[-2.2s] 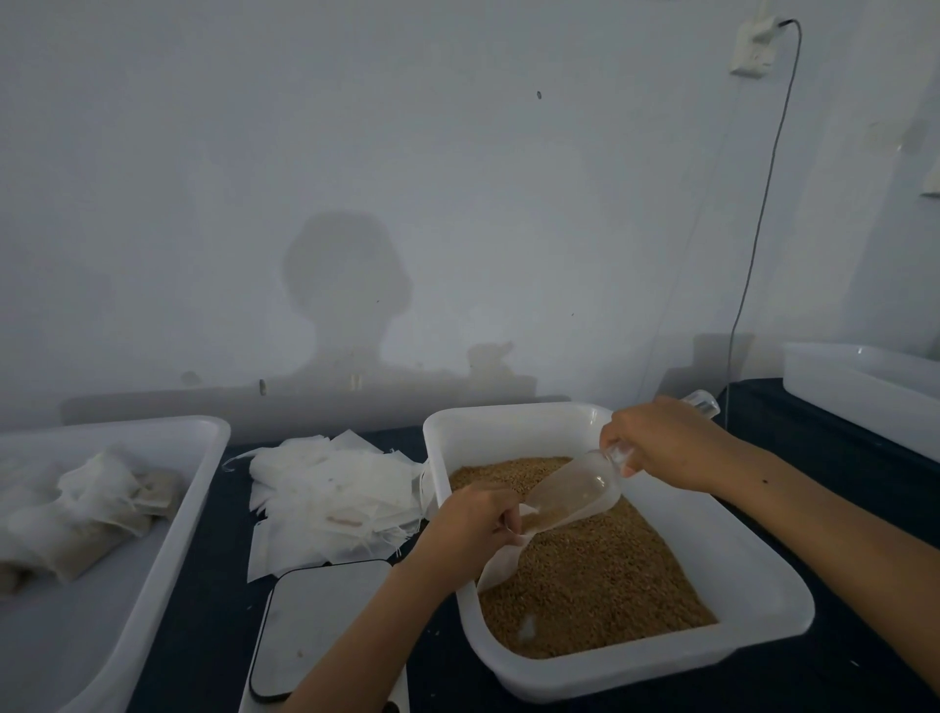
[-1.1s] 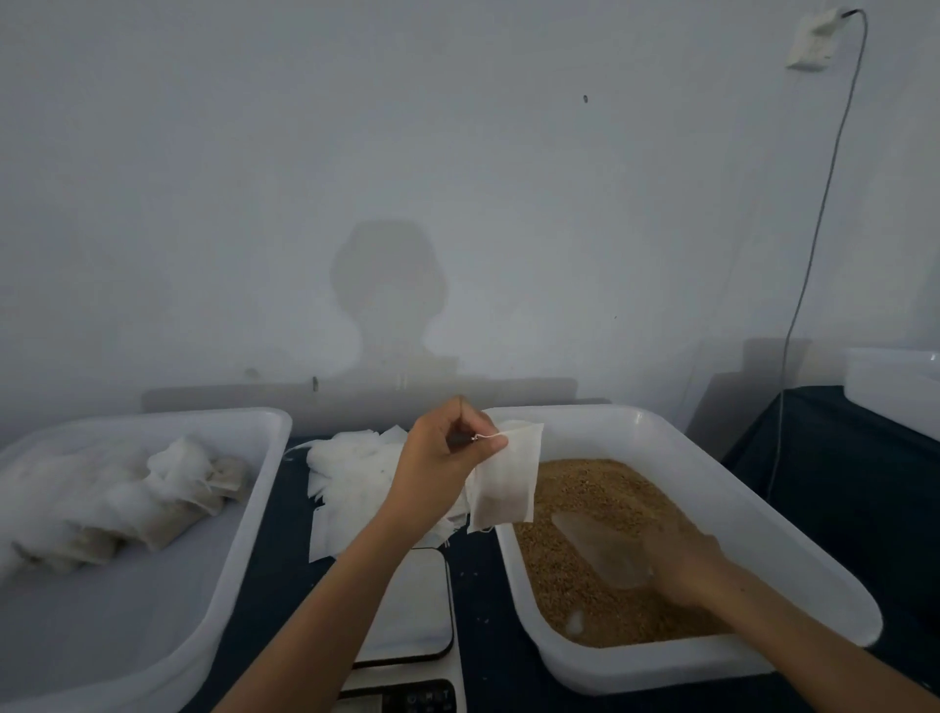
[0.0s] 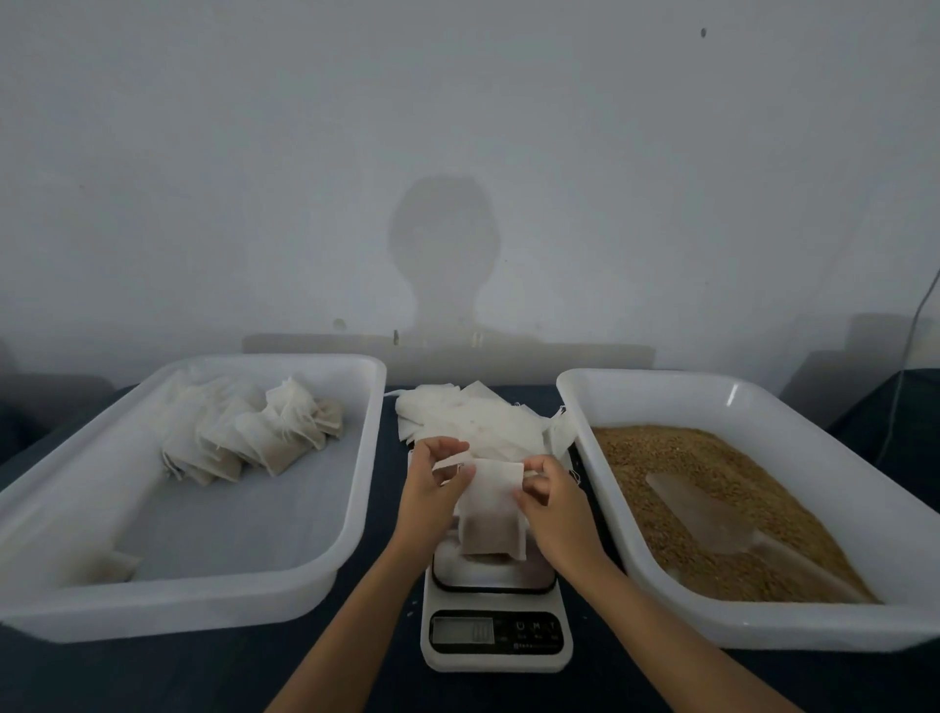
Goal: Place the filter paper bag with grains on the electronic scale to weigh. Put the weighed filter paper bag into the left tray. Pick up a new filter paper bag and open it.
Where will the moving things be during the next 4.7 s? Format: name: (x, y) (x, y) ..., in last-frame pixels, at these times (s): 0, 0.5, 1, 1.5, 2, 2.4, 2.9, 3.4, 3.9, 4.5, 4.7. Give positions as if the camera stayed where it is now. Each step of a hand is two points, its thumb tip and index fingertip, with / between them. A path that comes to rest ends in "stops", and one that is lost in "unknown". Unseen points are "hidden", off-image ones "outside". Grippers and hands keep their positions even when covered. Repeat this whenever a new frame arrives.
white filter paper bag: (492, 509) (489, 515) (489, 515) (490, 515) (447, 440) (253, 469) (97, 555) (109, 562) stops
white filter paper bag: hidden hidden hidden hidden hidden hidden hidden hidden (509, 441) (519, 399) (505, 413)
left hand: (470, 466)/(461, 444) (439, 448)/(440, 428) (441, 452)/(444, 436) (480, 474)/(463, 463) (451, 416)/(437, 421) (256, 445)/(245, 456) (70, 517)/(69, 511) (279, 430)/(270, 415) (369, 431)/(353, 405) (469, 436)/(469, 420) (530, 430)/(518, 414)
right hand: (514, 488)/(517, 469) (547, 463)/(537, 443) (550, 465)/(537, 446) (512, 476)/(517, 466) (450, 405)/(455, 396) (264, 435)/(262, 427) (128, 584)/(141, 571) (422, 395)/(409, 395) (489, 439)/(509, 423) (539, 380)/(535, 396) (533, 397)/(518, 384)

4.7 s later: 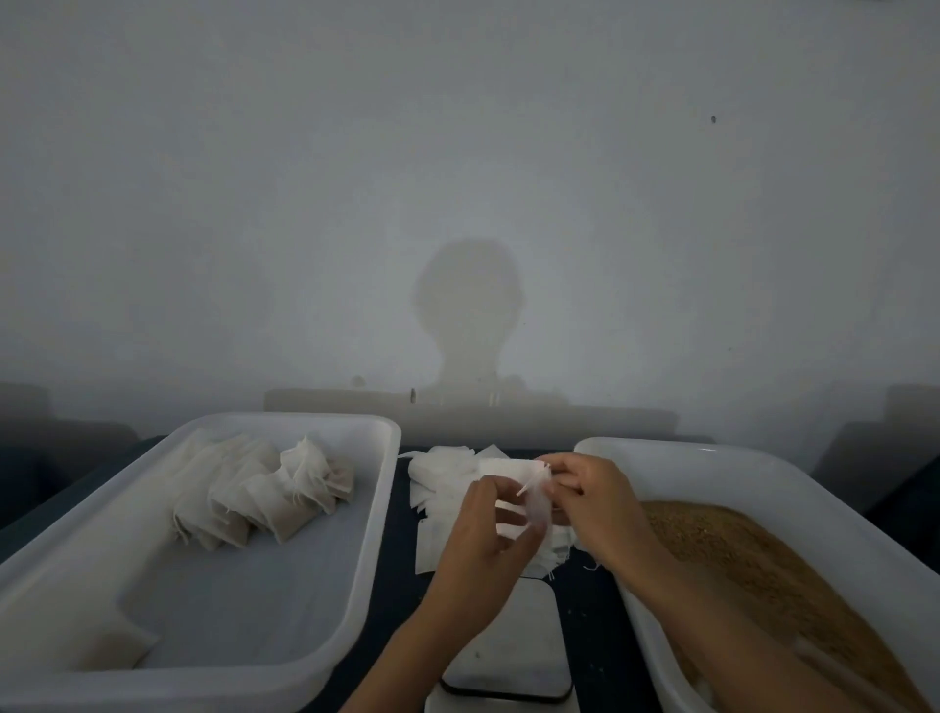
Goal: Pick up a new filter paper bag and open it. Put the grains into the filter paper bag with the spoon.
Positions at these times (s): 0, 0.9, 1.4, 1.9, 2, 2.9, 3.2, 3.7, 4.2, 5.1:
clear plastic scoop: (822, 662) (822, 662) (822, 662) (764, 622) (764, 620) (818, 607) (834, 560) (808, 560) (790, 558) (801, 570)
white filter paper bag: (519, 492) (656, 555) (712, 535) (678, 523) (694, 554) (694, 588) (686, 581) (686, 582) (679, 593) (686, 531)
left hand: (545, 515)/(532, 497) (642, 531)/(639, 534) (697, 535)/(708, 543) (702, 536)/(680, 541) (698, 534)/(678, 537) (708, 565)/(692, 565) (702, 565)/(691, 563) (710, 590)/(698, 579) (712, 599)/(699, 584) (673, 503)/(674, 504)
right hand: (548, 476)/(533, 460) (671, 536)/(673, 518) (718, 521)/(721, 512) (793, 672)/(800, 658) (800, 653)/(813, 663) (852, 626)/(867, 628) (887, 609)/(892, 601) (864, 570)/(852, 551) (837, 553)/(811, 521) (830, 618)/(841, 624)

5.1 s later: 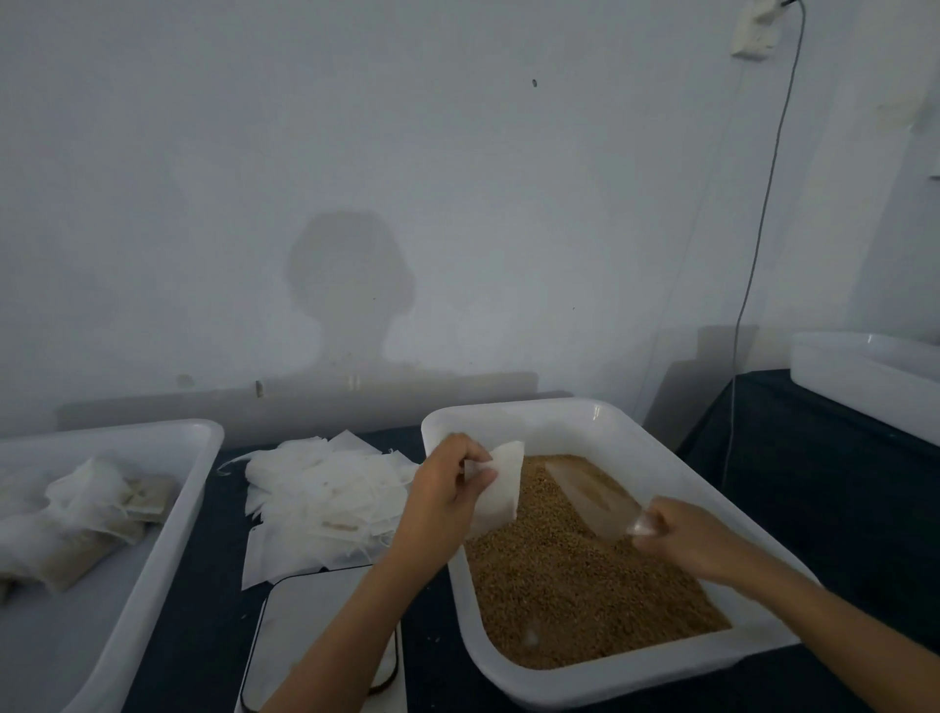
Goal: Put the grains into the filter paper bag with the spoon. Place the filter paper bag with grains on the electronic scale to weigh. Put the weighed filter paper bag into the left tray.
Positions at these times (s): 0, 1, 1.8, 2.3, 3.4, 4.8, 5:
clear plastic scoop: (602, 503) (572, 550) stops
white filter paper bag: (496, 490) (315, 540) (331, 585) (325, 589) (325, 589) (393, 592) (477, 559)
left hand: (487, 464)/(485, 465) (304, 499)/(299, 502) (310, 539)/(303, 508) (265, 535)/(259, 511) (278, 546)/(283, 528) (396, 539)/(388, 548) (471, 504)/(466, 510)
right hand: (629, 539)/(637, 542) (314, 532)/(327, 496) (355, 561)/(347, 538) (369, 530)/(363, 503) (378, 523)/(358, 500) (407, 523)/(405, 529) (485, 485)/(482, 492)

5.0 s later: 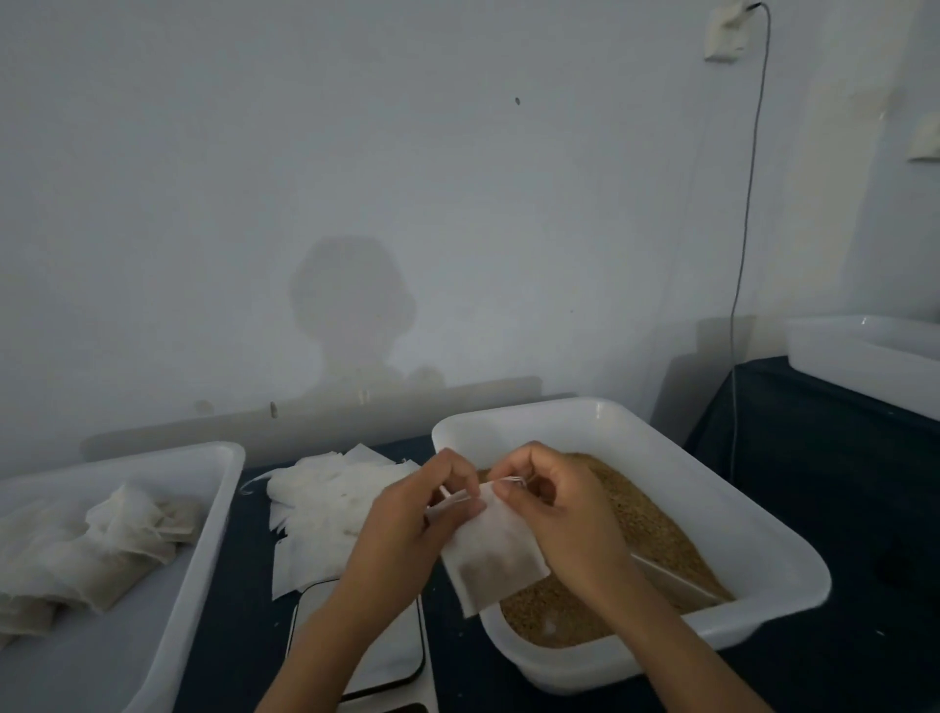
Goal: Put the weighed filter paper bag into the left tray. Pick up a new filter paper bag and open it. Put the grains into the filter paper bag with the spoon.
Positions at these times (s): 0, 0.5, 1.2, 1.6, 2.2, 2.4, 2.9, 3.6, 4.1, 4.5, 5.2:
clear plastic scoop: (654, 572) (654, 572) (595, 538) (567, 567) (605, 491) (595, 496) (588, 489) (602, 489) (569, 541) (522, 573) (522, 573)
white filter paper bag: (492, 548) (556, 545) (524, 524) (520, 511) (530, 544) (529, 548) (529, 550) (520, 527) (425, 490) (342, 553) (363, 592)
left hand: (483, 498)/(478, 504) (553, 523)/(538, 513) (519, 501)/(513, 505) (506, 482)/(505, 485) (526, 512)/(526, 507) (529, 514)/(532, 507) (531, 516)/(534, 507) (508, 489)/(508, 492) (414, 454)/(411, 460) (340, 515)/(340, 519) (329, 548)/(324, 542)
right hand: (495, 480)/(493, 486) (582, 484)/(577, 496) (631, 538)/(632, 534) (598, 554)/(596, 555) (650, 491)/(648, 479) (635, 482)/(628, 473) (635, 465)/(613, 454) (644, 498)/(649, 495) (609, 554)/(612, 536) (369, 550)/(376, 502) (354, 585)/(379, 577)

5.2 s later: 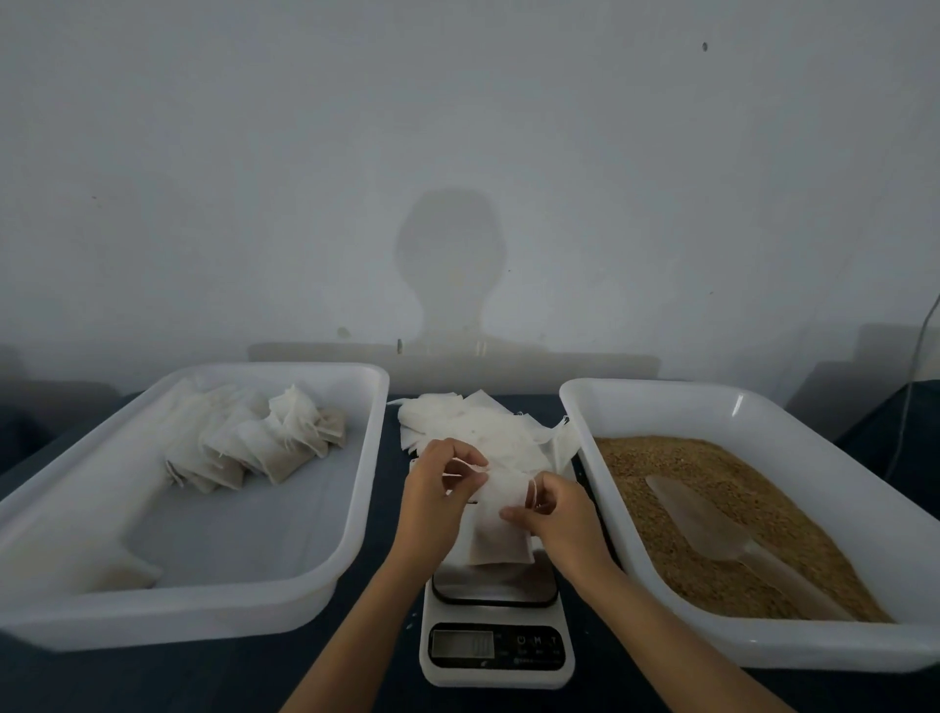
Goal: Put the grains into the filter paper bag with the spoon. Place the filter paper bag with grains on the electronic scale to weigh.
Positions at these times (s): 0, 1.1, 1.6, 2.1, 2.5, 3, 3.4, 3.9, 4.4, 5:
white filter paper bag: (501, 519) (495, 524) (495, 524) (495, 519) (506, 469) (589, 461) (716, 511) (722, 522) (724, 525) (645, 447)
left hand: (479, 472)/(482, 465) (432, 462)/(438, 450) (458, 478)/(449, 470) (484, 483)/(474, 469) (486, 455)/(482, 447) (551, 429)/(548, 421) (514, 468)/(527, 463) (513, 476)/(526, 472) (512, 480)/(526, 477) (523, 460)/(534, 445)
right hand: (498, 510)/(521, 509) (553, 473)/(546, 460) (532, 476)/(529, 466) (511, 484)/(521, 468) (529, 448)/(534, 429) (580, 477)/(586, 460) (732, 540)/(727, 506) (738, 537)/(727, 499) (743, 531)/(728, 505) (628, 461)/(613, 437)

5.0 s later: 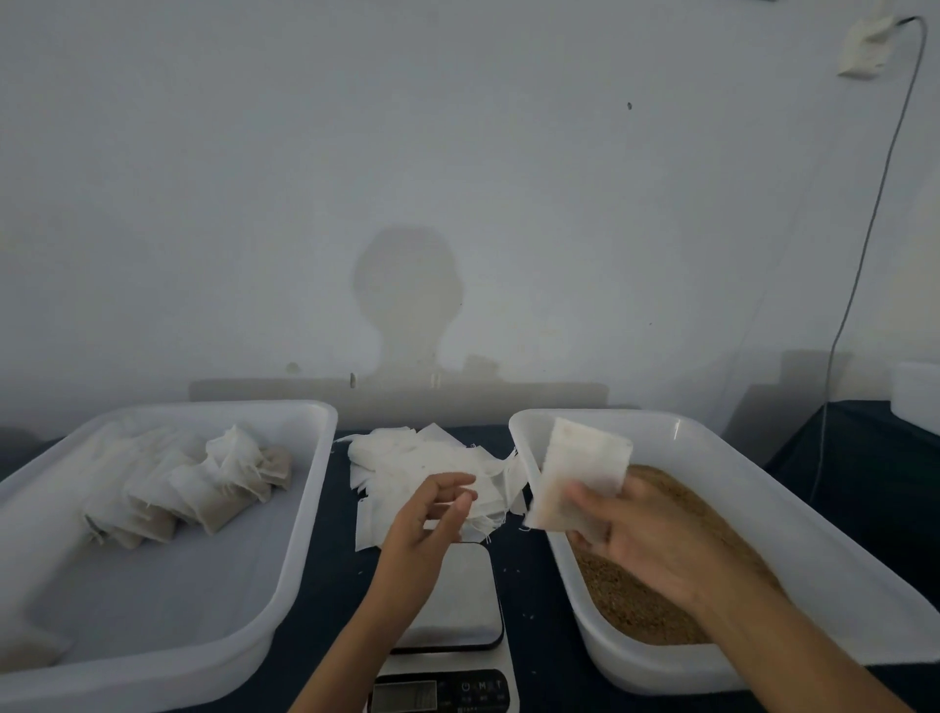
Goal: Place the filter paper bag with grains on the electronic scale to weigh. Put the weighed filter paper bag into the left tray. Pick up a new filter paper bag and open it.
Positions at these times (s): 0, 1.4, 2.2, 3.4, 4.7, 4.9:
white filter paper bag: (579, 479) (446, 543) (446, 543) (12, 619) outside outside
left hand: (464, 497)/(475, 482) (427, 525)/(409, 504) (436, 521)/(412, 498) (8, 618)/outside (327, 492)/(318, 487) (329, 492)/(320, 483)
right hand: (563, 494)/(551, 469) (464, 526)/(477, 503) (458, 518)/(475, 500) (46, 645)/(51, 646) (457, 466)/(464, 476) (484, 453)/(480, 462)

